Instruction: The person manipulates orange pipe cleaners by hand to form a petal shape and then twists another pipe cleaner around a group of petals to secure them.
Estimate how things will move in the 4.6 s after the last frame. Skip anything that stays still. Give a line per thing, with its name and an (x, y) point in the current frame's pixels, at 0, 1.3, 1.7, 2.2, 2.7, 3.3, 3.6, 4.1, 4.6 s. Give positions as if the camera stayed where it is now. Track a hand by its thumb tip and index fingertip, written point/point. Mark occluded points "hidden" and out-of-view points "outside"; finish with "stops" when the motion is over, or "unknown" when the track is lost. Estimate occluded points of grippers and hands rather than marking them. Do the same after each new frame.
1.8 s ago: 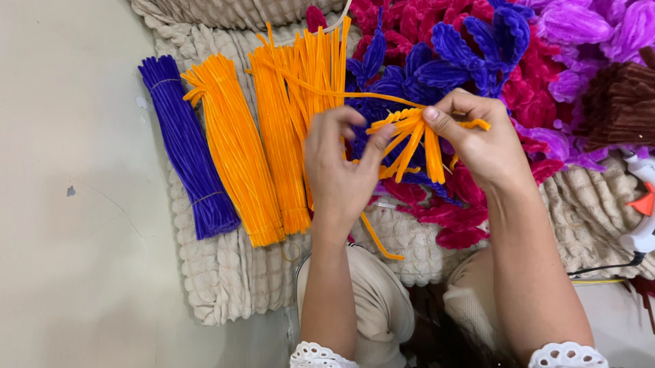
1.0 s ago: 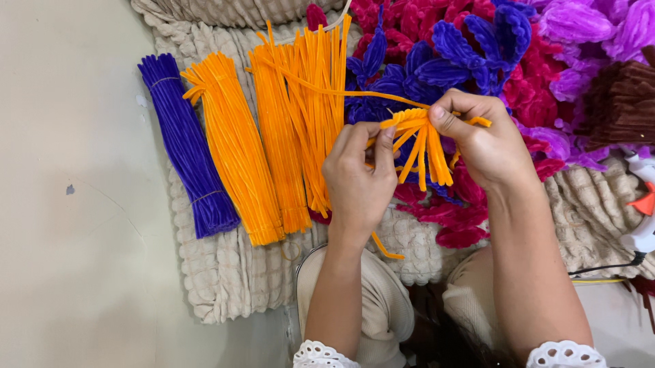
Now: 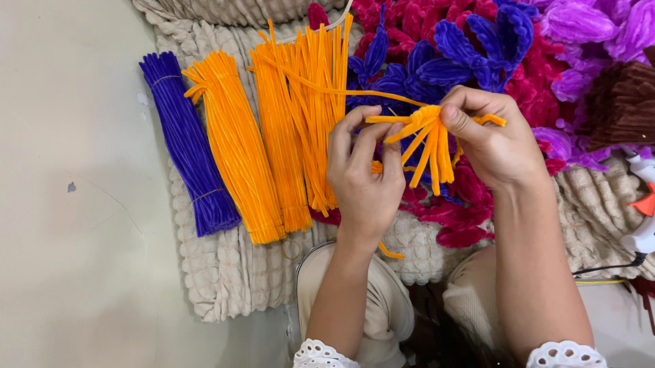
orange pipe cleaner petal: (430, 133) (438, 119) (432, 118) (430, 124) (437, 121) (453, 122) (456, 123) (431, 132) (397, 141)
left hand: (384, 134)/(394, 126) (413, 139)/(400, 149) (426, 144)/(430, 160) (404, 135)/(399, 130) (416, 139)/(396, 122) (394, 146)/(389, 164) (397, 153)/(393, 167) (385, 150)/(375, 147) (396, 136)/(389, 125)
right hand: (440, 113)/(441, 120) (447, 92)/(445, 109) (445, 96)/(448, 108) (442, 101)/(446, 111) (452, 97)/(454, 108) (467, 85)/(471, 96) (472, 83)/(475, 95) (443, 107)/(444, 112) (409, 141)/(401, 116)

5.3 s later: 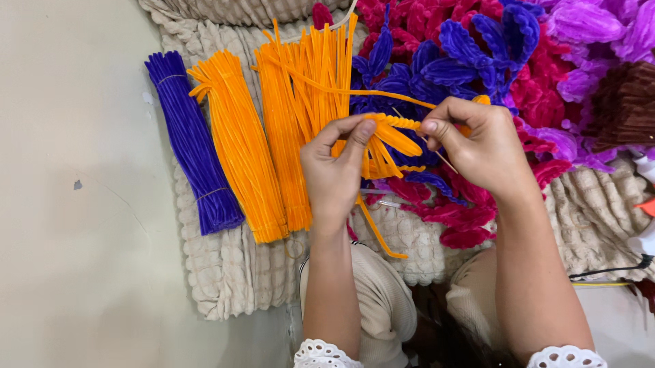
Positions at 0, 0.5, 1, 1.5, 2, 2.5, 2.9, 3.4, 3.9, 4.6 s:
orange pipe cleaner petal: (383, 138) (361, 127) (373, 131) (374, 132) (374, 134) (373, 134) (370, 134) (377, 134) (387, 137) (397, 145)
left hand: (376, 120)/(372, 114) (336, 117)/(335, 111) (356, 114)/(356, 112) (357, 113)/(359, 114) (355, 117)/(358, 115) (349, 114)/(350, 111) (350, 116)/(351, 114) (364, 116)/(363, 113) (372, 121)/(372, 112) (392, 130)/(390, 120)
right hand: (420, 122)/(421, 133) (433, 118)/(427, 114) (400, 133)/(391, 121) (404, 129)/(394, 133) (405, 123)/(406, 133) (386, 143)/(384, 149) (401, 133)/(388, 123) (387, 144)/(377, 125) (391, 129)/(377, 121) (397, 122)/(398, 124)

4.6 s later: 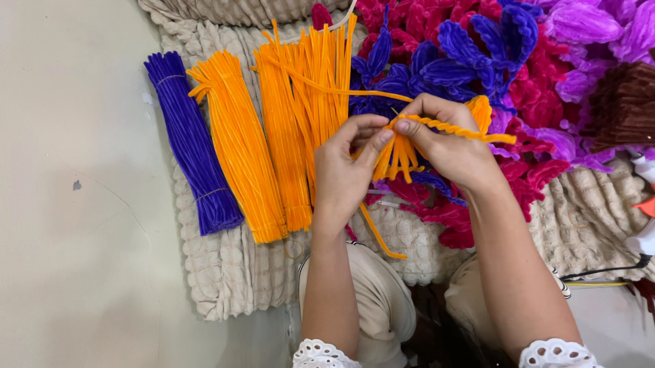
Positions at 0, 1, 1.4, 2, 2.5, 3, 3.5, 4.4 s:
orange pipe cleaner petal: (397, 145) (399, 140) (385, 126) (381, 131) (377, 127) (380, 132) stops
left hand: (391, 130)/(389, 120) (403, 141)/(398, 133) (383, 131)/(380, 125) (380, 134)/(378, 130) (378, 127)/(374, 119) (384, 132)/(380, 125) (389, 139)/(388, 133) (384, 138)/(382, 130)
right hand: (396, 121)/(397, 124) (395, 112)/(396, 112) (393, 129)/(385, 126) (394, 145)/(382, 134) (386, 144)/(373, 136) (390, 144)/(383, 122) (402, 130)/(407, 130) (387, 152)/(384, 139)

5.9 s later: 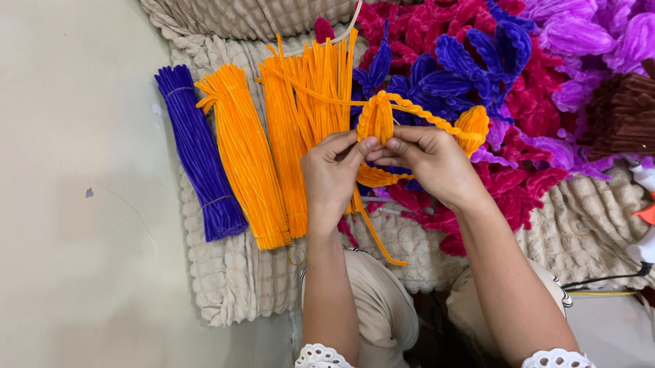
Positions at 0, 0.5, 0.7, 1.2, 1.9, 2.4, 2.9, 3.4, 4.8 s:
orange pipe cleaner petal: (377, 121) (379, 118) (380, 118) (360, 111) (364, 108) (362, 108) (355, 106) (359, 108) (356, 128)
left hand: (375, 137)/(369, 129) (385, 138)/(378, 126) (386, 138)/(380, 125) (363, 129)/(358, 122) (377, 124)/(377, 119) (379, 124)/(376, 114) (373, 119)/(372, 111) (384, 118)/(383, 110) (379, 124)/(371, 123)
right hand: (384, 141)/(369, 137) (384, 142)/(386, 140) (382, 142)/(382, 139) (369, 152)/(354, 127) (402, 120)/(395, 107) (392, 131)/(383, 123) (369, 147)/(378, 120) (388, 127)/(381, 121) (389, 131)/(387, 125)

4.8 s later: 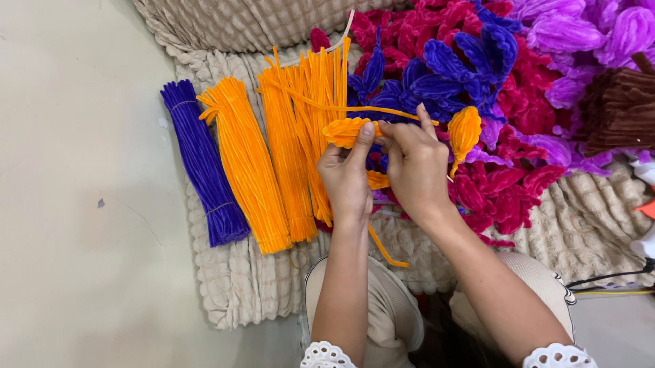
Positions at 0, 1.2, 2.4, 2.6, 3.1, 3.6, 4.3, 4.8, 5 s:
orange pipe cleaner petal: (350, 132) (360, 143) (378, 162) (371, 135) (378, 193) (398, 137) (385, 176) (405, 190) (408, 193)
left hand: (373, 128)/(366, 126) (367, 144)/(363, 159) (376, 165)/(374, 171) (376, 140)/(372, 153) (384, 198)/(378, 210) (391, 146)/(385, 143) (391, 181)/(400, 198) (430, 177)/(425, 207) (433, 183)/(425, 210)
right hand: (382, 134)/(380, 128) (376, 146)/(378, 148) (409, 150)/(409, 153) (398, 161)/(396, 162) (391, 179)/(395, 186) (398, 146)/(397, 160) (404, 168)/(401, 165) (440, 176)/(422, 162) (441, 182)/(422, 171)

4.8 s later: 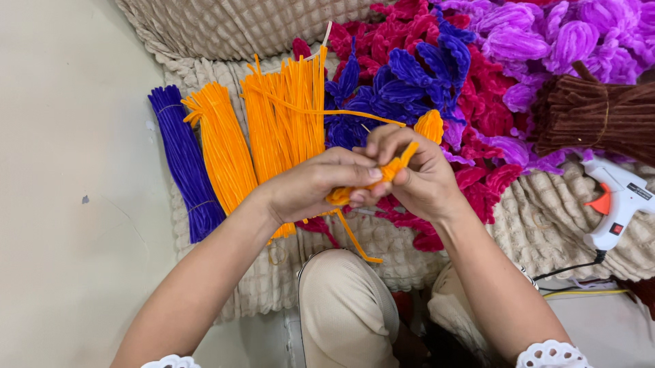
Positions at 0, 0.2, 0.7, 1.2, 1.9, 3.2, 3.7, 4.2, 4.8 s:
orange pipe cleaner petal: (363, 184) (367, 187) (385, 149) (389, 137) (371, 126) (355, 136) (360, 138) (361, 148) (363, 143)
left hand: (382, 171)/(379, 198) (384, 176)/(379, 201) (391, 161)/(393, 166) (396, 169)/(380, 111) (369, 100)/(361, 107) (329, 111)/(346, 137) (353, 117)/(355, 152) (360, 120)/(372, 133) (348, 119)/(352, 152)
right hand: (394, 171)/(382, 160) (397, 176)/(383, 168) (406, 138)/(392, 138) (429, 115)/(411, 120) (370, 144)/(371, 154) (374, 134)/(371, 143) (376, 140)/(381, 151) (377, 145)/(385, 157) (381, 142)/(386, 155)

